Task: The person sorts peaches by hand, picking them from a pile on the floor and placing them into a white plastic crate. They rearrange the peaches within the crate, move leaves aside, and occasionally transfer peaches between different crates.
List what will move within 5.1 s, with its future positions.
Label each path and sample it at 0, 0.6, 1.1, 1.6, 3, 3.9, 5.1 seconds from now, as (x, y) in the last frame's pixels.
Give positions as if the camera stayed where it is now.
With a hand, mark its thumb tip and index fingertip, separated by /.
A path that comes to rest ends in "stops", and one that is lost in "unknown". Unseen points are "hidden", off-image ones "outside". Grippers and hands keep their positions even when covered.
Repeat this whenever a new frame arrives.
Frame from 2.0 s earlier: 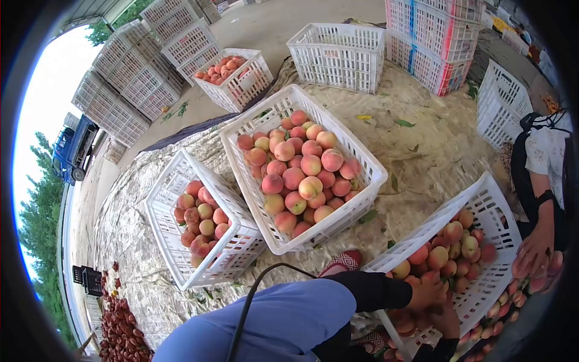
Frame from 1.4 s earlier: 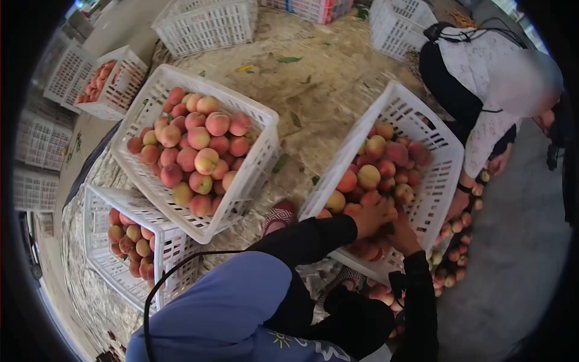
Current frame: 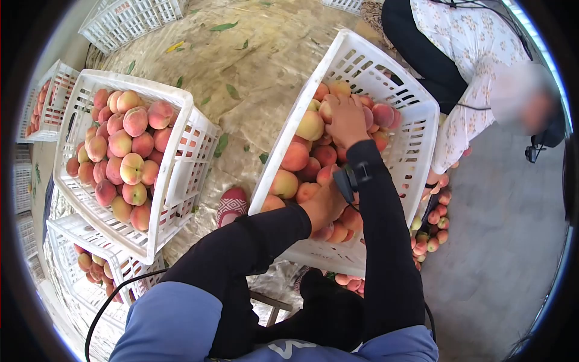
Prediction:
pale yellow peach with pink blush: (327, 110) (359, 95) stops
coral red peach: hidden (346, 135) (345, 156) hidden (352, 130) stops
left hand: (350, 205)/(357, 200) (339, 211)/(353, 196) (343, 210)/(355, 191) (351, 176)/(365, 145) (360, 189)/(374, 158) stops
right hand: (327, 123)/(326, 97) (339, 142)/(342, 133) (346, 151)/(350, 146) (368, 137)/(354, 135) (386, 136)/(385, 139) (382, 172)/(384, 169) (350, 213)/(358, 210)

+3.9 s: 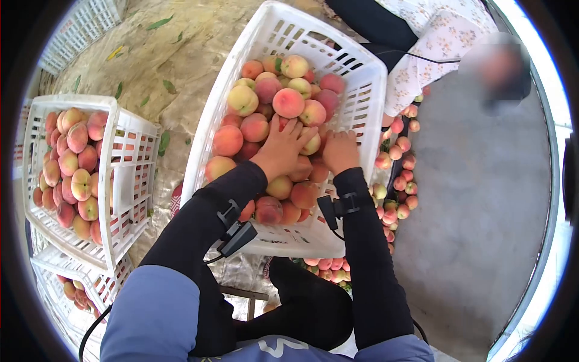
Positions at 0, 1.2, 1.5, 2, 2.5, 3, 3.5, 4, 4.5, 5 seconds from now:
coral red peach: (288, 102) (288, 102) (292, 105) (281, 100) (271, 102) (279, 103) (283, 100) stops
left hand: (308, 165)/(315, 127) (306, 164)/(311, 130) (291, 96)/(291, 89) (267, 100)/(279, 80) (254, 96)/(268, 72) (275, 114)/(273, 86) (283, 113)/(286, 86) (297, 118)/(284, 85) stops
right hand: (329, 143)/(331, 140) (299, 191)/(308, 187) (308, 124)/(318, 111) (277, 108)/(291, 85) (277, 111)/(283, 89) (321, 101)/(320, 95) (292, 111)/(302, 94) (325, 87)/(324, 89) (326, 98)/(322, 99) (326, 83)/(330, 78)

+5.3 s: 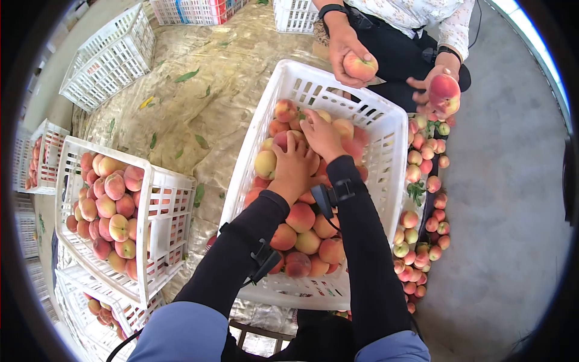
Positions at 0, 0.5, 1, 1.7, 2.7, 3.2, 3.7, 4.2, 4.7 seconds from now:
pink peach: (299, 122) (359, 136) (363, 136) (349, 152) hidden hidden hidden hidden hidden
left hand: (318, 179)/(310, 146) (311, 167)/(307, 148) (313, 166)/(305, 147) (312, 164)/(304, 147) (311, 165)/(302, 140) (312, 149)/(317, 119) (311, 144)/(317, 118) (310, 126)/(310, 108) (305, 145)/(305, 122)
right hand: (302, 122)/(305, 112) (322, 114)/(318, 107) (357, 139)/(366, 122) (356, 162)/(359, 152) (330, 155)/(334, 138) (319, 146)/(331, 133) (320, 142)/(340, 136) (317, 148)/(328, 131) (312, 151)/(321, 133)

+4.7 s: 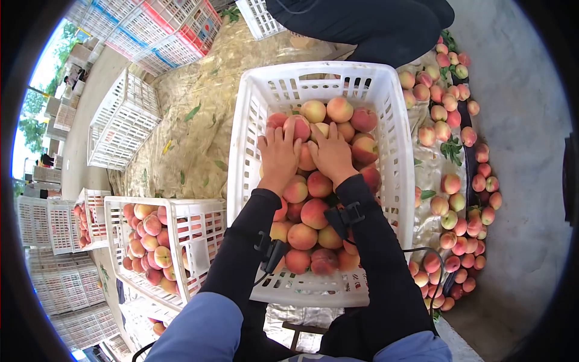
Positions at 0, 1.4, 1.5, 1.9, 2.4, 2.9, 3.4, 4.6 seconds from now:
pale yellow peach with pink blush: (313, 111) (313, 111) (313, 111) (313, 111) (313, 111) (313, 111) (316, 109) (296, 107)
left hand: (300, 142)/(291, 119) (320, 147)/(321, 124) (322, 149)/(323, 126) (321, 147)/(321, 126) (322, 146)/(323, 127) (321, 149)/(322, 129) (323, 153)/(322, 133) (294, 138)/(293, 126)
right hand: (309, 144)/(314, 123) (341, 139)/(352, 117) (341, 136)/(353, 115) (350, 125)/(361, 108) (321, 157)/(326, 137) (328, 123)/(334, 105) (305, 109)/(324, 102) (291, 114)/(305, 97)

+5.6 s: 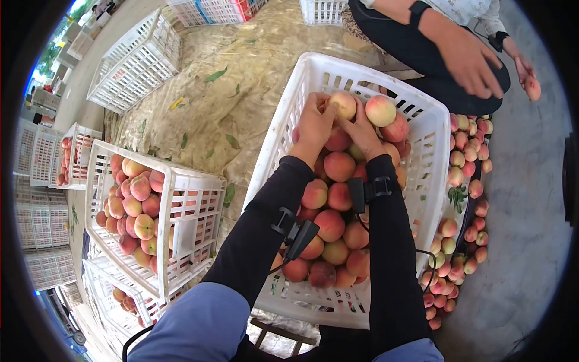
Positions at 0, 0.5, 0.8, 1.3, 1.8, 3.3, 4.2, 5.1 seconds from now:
pink and cream peach: (380, 110) (380, 110) (380, 110) (380, 110) (380, 110) (380, 110) (392, 123) (413, 132)
left hand: (336, 104)/(332, 98) (324, 109)/(320, 102) (326, 111)/(324, 100) (326, 111)/(323, 108) (325, 115)/(321, 105) (343, 130)/(338, 112) (343, 132)/(343, 109) (351, 127)/(358, 104)
right hand: (332, 116)/(347, 93) (334, 112)/(348, 98) (334, 112)/(350, 99) (341, 108)/(353, 103) (340, 109)/(353, 99) (388, 134)/(391, 130) (359, 122)/(374, 98) (401, 116)/(398, 107)

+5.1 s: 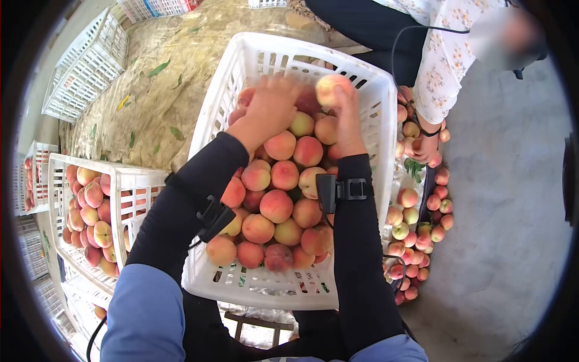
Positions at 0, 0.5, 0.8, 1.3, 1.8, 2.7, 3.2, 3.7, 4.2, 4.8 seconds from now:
pink and cream peach: (333, 91) (335, 100) (334, 101) (334, 100) (336, 99) (335, 97) (334, 99) (333, 101) (331, 102) hidden
small yellow-green peach: hidden hidden hidden hidden hidden (317, 128) (317, 128) (317, 128) (309, 126) (343, 271)
left hand: (288, 103)/(295, 80) (314, 121)/(319, 105) (332, 113)/(333, 86) (334, 108)/(336, 89) (334, 111)/(336, 85) (331, 110)/(343, 88) (316, 106)/(333, 87) (280, 114)/(294, 106) (297, 145)/(304, 134) (329, 150)/(337, 136)
right hand: (340, 87)/(339, 78) (352, 93)/(347, 94) (349, 107)/(348, 102) (334, 121)/(334, 106) (356, 141)/(354, 127) (325, 105)/(327, 100) (335, 96)/(342, 90) (322, 79)/(330, 84) (314, 133)/(315, 109) (324, 266)/(328, 237)

